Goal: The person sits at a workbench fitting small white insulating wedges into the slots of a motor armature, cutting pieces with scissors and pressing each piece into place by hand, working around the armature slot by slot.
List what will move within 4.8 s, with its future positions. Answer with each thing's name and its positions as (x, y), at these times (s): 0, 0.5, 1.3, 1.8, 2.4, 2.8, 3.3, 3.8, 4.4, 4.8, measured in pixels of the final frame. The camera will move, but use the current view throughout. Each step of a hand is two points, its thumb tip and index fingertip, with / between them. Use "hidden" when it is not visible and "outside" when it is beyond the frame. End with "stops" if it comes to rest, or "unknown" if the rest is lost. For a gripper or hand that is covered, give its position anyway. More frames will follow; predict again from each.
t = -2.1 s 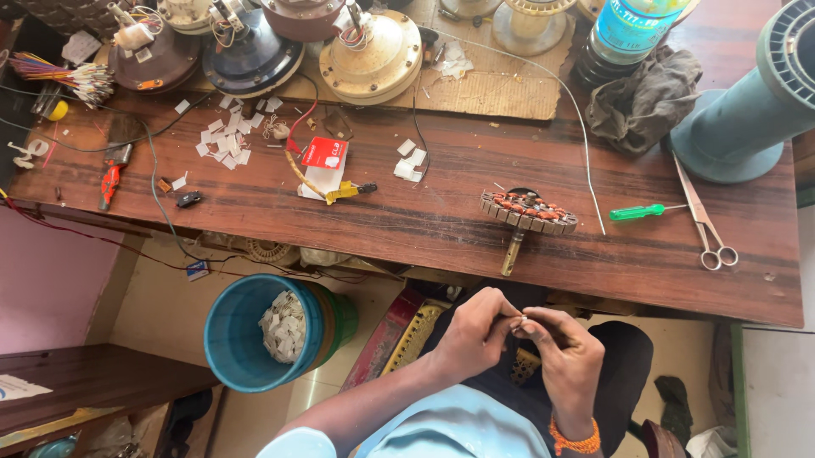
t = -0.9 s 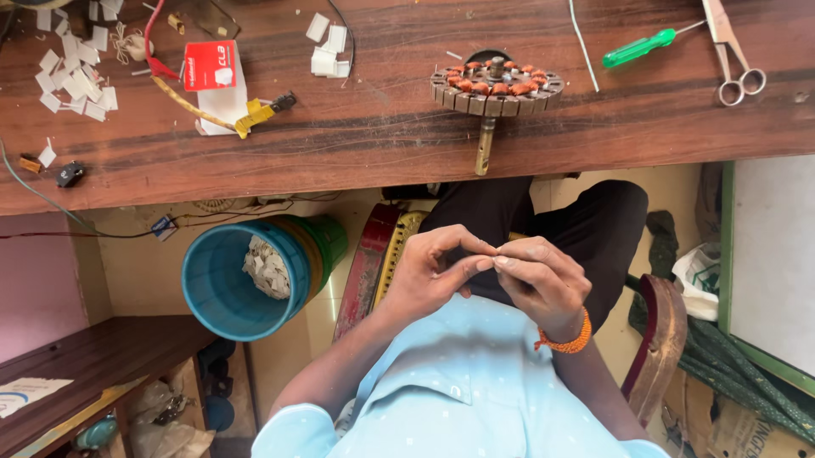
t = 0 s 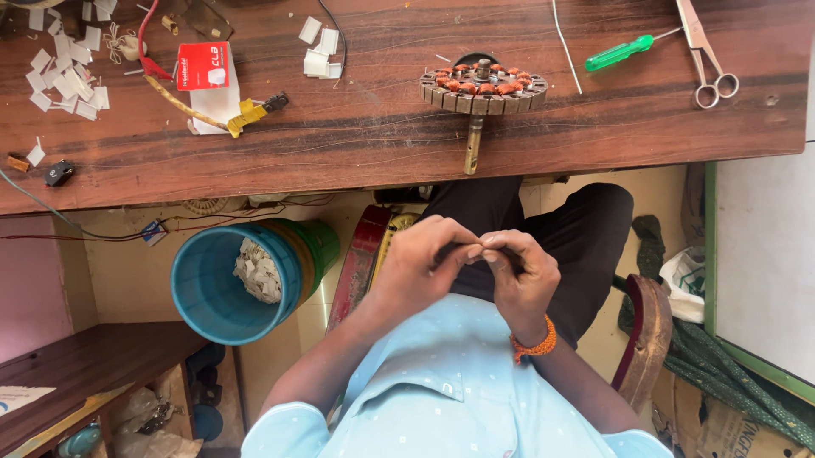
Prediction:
copper-wound motor armature with shaft: (484, 92) (484, 92) (484, 92) (486, 81) (487, 80) (490, 72) (488, 72) (489, 75) (489, 85) (496, 75)
small white insulating wedge: (486, 262) (487, 266) (540, 235) (610, 238) (535, 100) (522, 77) (510, 90) (515, 83) (514, 88) (513, 80)
left hand: (474, 252)/(470, 247) (482, 284)/(488, 259) (483, 206)/(477, 171) (483, 89)/(508, 9) (490, 93)/outside (495, 82)/(512, 48) (499, 82)/(521, 49) (497, 94)/(511, 54) (500, 105)/(509, 75) (507, 94)/(510, 67)
right hand: (482, 247)/(488, 240) (497, 257)/(497, 258) (543, 244)/(540, 231) (611, 246)/(616, 228) (547, 97)/(557, 88) (534, 79)/(533, 72) (529, 84)/(527, 72) (526, 79)/(531, 73) (532, 97)/(524, 86) (530, 100)/(519, 82)

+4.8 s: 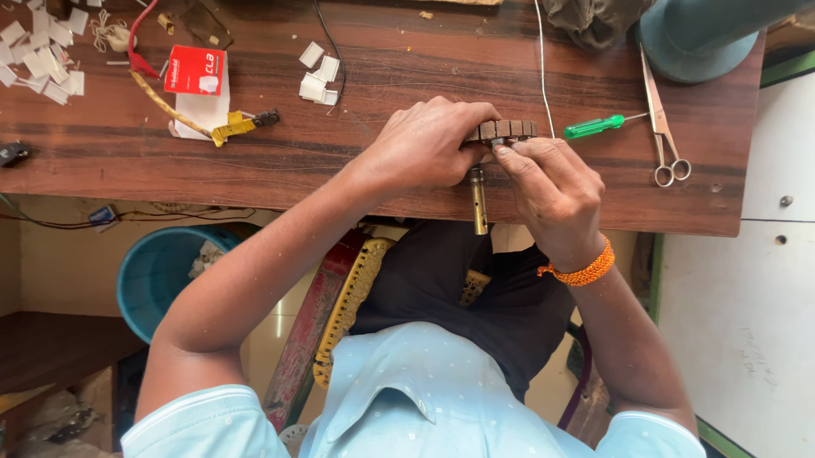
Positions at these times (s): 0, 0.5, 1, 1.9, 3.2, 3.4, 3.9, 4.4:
copper-wound motor armature with shaft: (481, 132) (482, 132) (469, 156) (473, 183) (471, 175) (478, 146) (460, 133) (460, 133)
small white insulating wedge: (497, 142) (497, 142) (482, 170) hidden hidden hidden hidden hidden
left hand: (490, 152)/(495, 127) (488, 152)/(494, 125) (471, 178)/(484, 135) (469, 200)/(462, 173) (450, 191)/(484, 162) (456, 166)/(487, 131) outside outside
right hand: (511, 162)/(502, 146) (509, 158)/(497, 141) (477, 173)/(495, 130) (482, 199)/(486, 169) (500, 178)/(506, 163) (506, 145)/(510, 122) (610, 160)/(605, 148) (608, 168)/(603, 157)

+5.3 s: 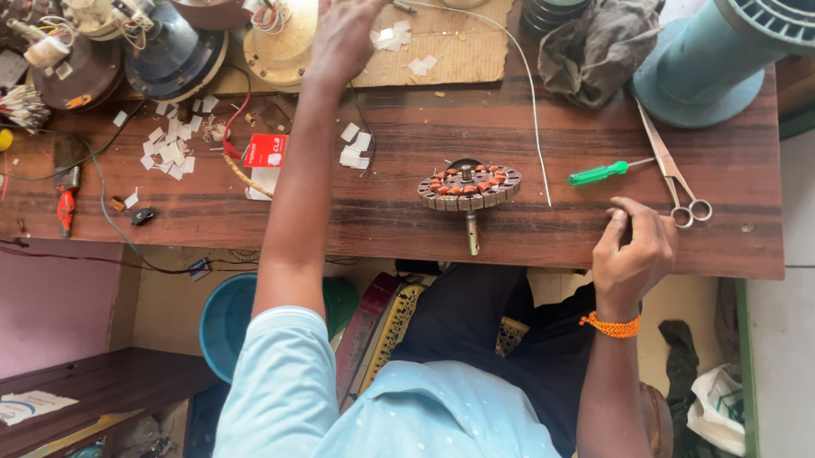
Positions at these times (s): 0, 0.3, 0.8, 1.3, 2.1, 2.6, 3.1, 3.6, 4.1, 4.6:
small white insulating wedge: hidden hidden hidden hidden hidden hidden hidden hidden (452, 146) (411, 258)
bunch of white insulation pieces: (392, 38) (405, 39) (418, 57) (431, 83) (436, 116) stops
left hand: (355, 21)/outside (364, 61)/(402, 10) (389, 69)/(426, 42) (388, 89)/(421, 48) (375, 63)/(413, 5) (379, 32)/outside (401, 94)/(453, 63) (387, 136)/(433, 104) (424, 164)/(451, 140) (406, 266)/(409, 254)
right hand: (622, 213)/(616, 205) (621, 212)/(615, 205) (617, 211)/(614, 204) (617, 210)/(614, 199) (616, 207)/(613, 198) (618, 210)/(613, 200) (618, 213)/(612, 206) (620, 214)/(614, 206) (623, 212)/(616, 205) (703, 220)/(710, 212)

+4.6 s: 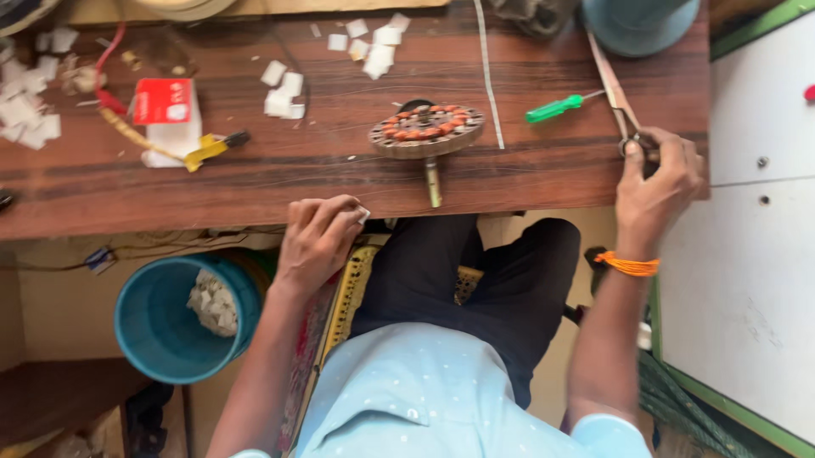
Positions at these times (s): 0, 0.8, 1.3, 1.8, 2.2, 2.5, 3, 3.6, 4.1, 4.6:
metal scissors: (618, 99) (564, 275) (435, 267) (435, 261) (628, 206) (631, 115) (623, 93) stops
small white insulating wedge: (363, 215) (450, 245) (424, 223) (415, 221) (415, 246) (440, 288) (473, 277) hidden hidden hidden
left hand: (359, 224)/(361, 211) (442, 243)/(448, 234) (416, 220)/(420, 217) (411, 218)/(416, 212) (404, 251)/(410, 228) (431, 287)/(436, 285) (463, 278)/(466, 277) (450, 285)/(454, 282) (419, 295)/(426, 286) (427, 282)/(428, 275)
right hand: (639, 149)/(646, 141) (507, 308)/(503, 292) (443, 347)/(420, 301) (451, 336)/(431, 303) (611, 254)/(614, 223) (637, 159)/(659, 125) (479, 286)/(479, 264) (455, 293)/(460, 286) (438, 295)/(439, 289) (445, 276)/(444, 264)

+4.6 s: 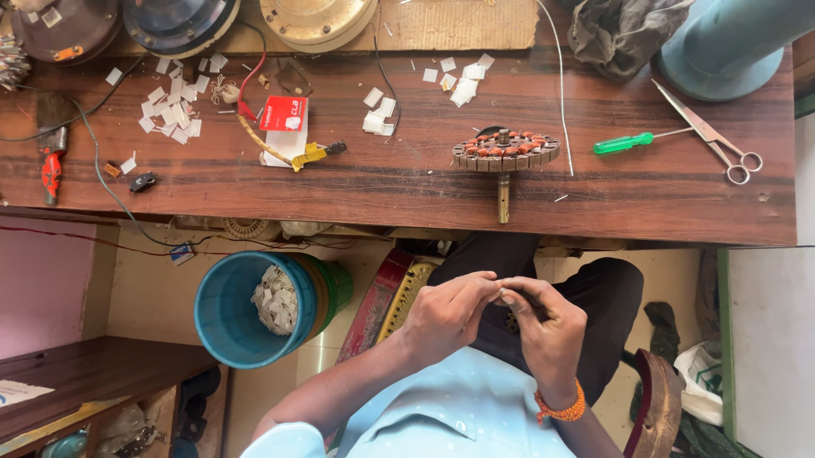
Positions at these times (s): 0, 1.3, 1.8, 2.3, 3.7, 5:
small white insulating wedge: hidden (520, 281) hidden hidden (511, 319) (563, 327)
left hand: (491, 294)/(493, 286) (511, 285)/(514, 280) (515, 300)/(516, 296) (518, 315)/(511, 304) (500, 324)/(496, 315) (511, 233)/(540, 149)
right hand: (507, 292)/(507, 281) (523, 279)/(533, 275) (513, 299)/(528, 297) (528, 307)/(531, 299) (521, 315)/(516, 314) (573, 326)/(571, 322)

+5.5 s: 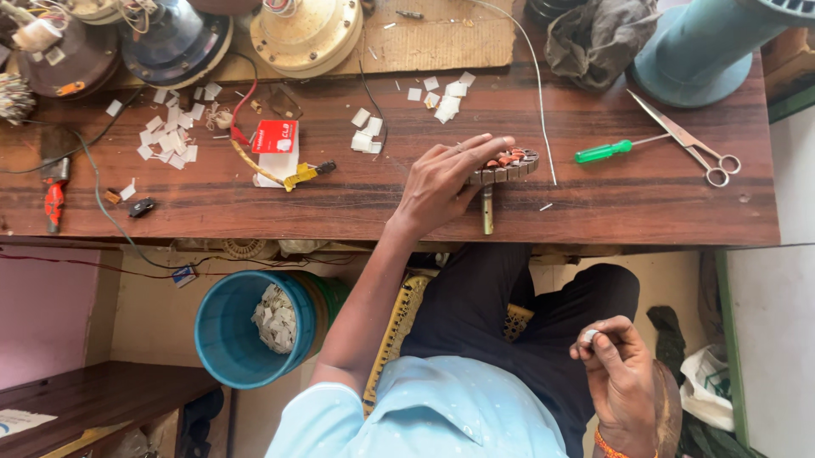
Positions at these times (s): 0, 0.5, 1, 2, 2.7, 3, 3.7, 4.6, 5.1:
small white insulating wedge: (590, 337) (589, 344) (575, 286) (509, 197) (498, 190) (492, 195) (486, 213) (522, 181) (530, 177)
left hand: (485, 181)/(506, 134) (493, 175)/(472, 106) (498, 176)/(505, 126) (489, 173)/(501, 144) (471, 187)/(485, 167) (463, 181)/(483, 159) (481, 187)/(484, 138) (495, 183)/(490, 161) (501, 184)/(490, 160)
right hand: (599, 336)/(598, 331) (603, 346)/(600, 339) (579, 283)/(583, 280) (507, 191)/(522, 191) (500, 184)/(512, 186) (494, 189)/(506, 190) (488, 207)/(505, 206) (527, 181)/(538, 182) (540, 177)/(551, 174)

